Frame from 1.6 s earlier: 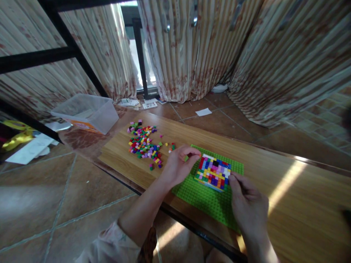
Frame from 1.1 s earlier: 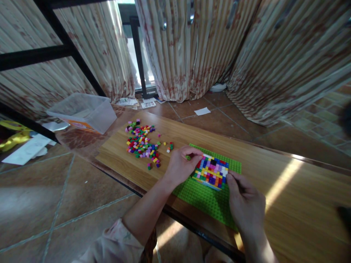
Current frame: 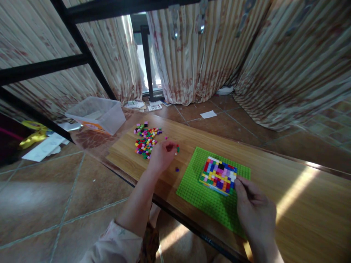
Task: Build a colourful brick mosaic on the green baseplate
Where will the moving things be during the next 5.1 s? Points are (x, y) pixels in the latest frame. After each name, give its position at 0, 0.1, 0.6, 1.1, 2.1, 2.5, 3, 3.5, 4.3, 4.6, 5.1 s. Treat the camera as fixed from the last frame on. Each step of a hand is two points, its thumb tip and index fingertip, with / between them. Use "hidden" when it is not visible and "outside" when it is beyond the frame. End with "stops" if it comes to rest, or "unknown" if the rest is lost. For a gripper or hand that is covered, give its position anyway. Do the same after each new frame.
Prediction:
small white brick: (176, 153) (179, 154) (193, 158) (211, 163) (214, 164) hidden hidden hidden hidden hidden hidden
left hand: (175, 150)/(179, 149) (174, 152)/(177, 151) (179, 151)/(182, 152) (212, 164)/(214, 166) (212, 163)/(216, 167) (213, 166)/(216, 168) (193, 159)/(198, 152) (174, 153)/(177, 152) (204, 163)/(208, 165) (208, 163)/(214, 166) (212, 162)/(211, 162)

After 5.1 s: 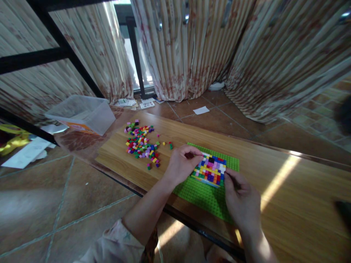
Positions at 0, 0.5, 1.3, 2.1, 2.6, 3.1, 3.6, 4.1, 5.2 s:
small yellow brick: (164, 143) (164, 143) (164, 143) (181, 150) (196, 156) (201, 156) (201, 156) hidden hidden
small purple brick: (170, 167) (170, 167) (170, 167) (170, 167) hidden hidden hidden hidden (178, 162)
left hand: (203, 157)/(203, 157) (205, 157)/(201, 156) (161, 145)/(166, 142) (165, 147)/(169, 148) (194, 156)/(198, 158) (201, 158)/(201, 156) (202, 157)/(199, 156) (202, 158)/(200, 158) (176, 164)/(180, 168)

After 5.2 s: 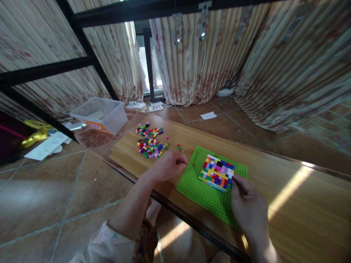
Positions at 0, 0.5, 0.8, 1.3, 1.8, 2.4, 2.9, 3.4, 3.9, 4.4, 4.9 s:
small purple brick: (186, 164) (212, 163) (213, 163) hidden hidden hidden hidden hidden hidden hidden hidden
left hand: (184, 165)/(187, 169) (210, 164)/(215, 166) (213, 163)/(216, 166) (214, 171)/(215, 166) (191, 153)/(195, 152) (168, 164)/(172, 167) (197, 162)/(200, 163) (210, 163)/(214, 166) (207, 163)/(211, 159) (212, 160)/(209, 158) (209, 158)/(207, 154)

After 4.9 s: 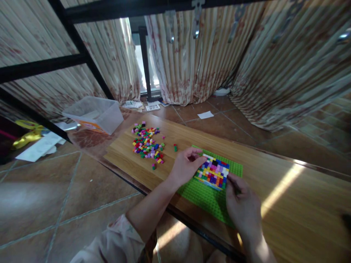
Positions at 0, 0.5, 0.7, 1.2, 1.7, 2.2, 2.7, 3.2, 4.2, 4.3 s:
small green brick: (176, 149) (176, 149) (176, 149) (179, 151) (197, 160) (200, 161) (200, 161) hidden hidden hidden
left hand: (204, 157)/(203, 153) (169, 146)/(175, 144) (171, 151)/(181, 147) (176, 153)/(180, 153) (195, 162)/(199, 163) (197, 163)/(202, 164) (201, 162)/(204, 165) (198, 162)/(203, 162) (204, 163)/(203, 161) (204, 163)/(203, 161)

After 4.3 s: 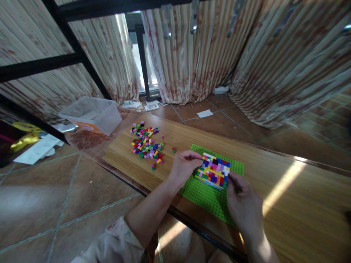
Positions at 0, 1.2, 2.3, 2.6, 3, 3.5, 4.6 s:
small orange-red brick: (174, 149) (173, 151) (218, 165) (216, 165) (217, 164) hidden hidden
small dark green brick: (175, 151) (175, 152) (244, 172) (232, 173) (228, 173) (228, 173) hidden
left hand: (204, 162)/(203, 160) (173, 152)/(178, 152) (214, 171)/(222, 168) (211, 166)/(219, 168) (214, 167)/(220, 167) (213, 166)/(219, 166) (223, 169)/(230, 170)
right hand: (229, 179)/(225, 173) (228, 179)/(226, 173) (241, 175)/(239, 172) (233, 176)/(229, 173) (228, 174)/(229, 172) (227, 173)/(229, 171) (232, 173)/(232, 170)

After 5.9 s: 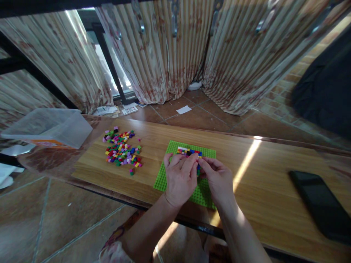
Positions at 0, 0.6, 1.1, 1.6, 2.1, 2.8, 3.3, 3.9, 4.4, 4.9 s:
small magenta brick: (133, 170) (133, 170) (133, 170) (133, 170) hidden hidden (179, 180) (209, 169) (216, 172) (210, 171)
small green brick: (132, 173) (132, 173) (132, 173) (132, 173) hidden hidden (176, 182) (183, 170) hidden hidden
left hand: (196, 163)/(199, 156) (195, 162)/(197, 153) (193, 162)/(196, 153) (170, 154)/(172, 147) (143, 169)/(146, 161) (133, 175)/(139, 170) (182, 187)/(180, 170) (184, 171)/(186, 170) (189, 170)/(196, 164) (192, 169)/(196, 163)
right hand: (199, 158)/(199, 159) (202, 157)/(200, 159) (196, 156)/(198, 154) (202, 156)/(201, 156) (199, 174)/(204, 151) (194, 181)/(204, 155) (181, 189)/(179, 178) (211, 167)/(210, 163) (214, 167)/(215, 163) (208, 168)/(208, 164)

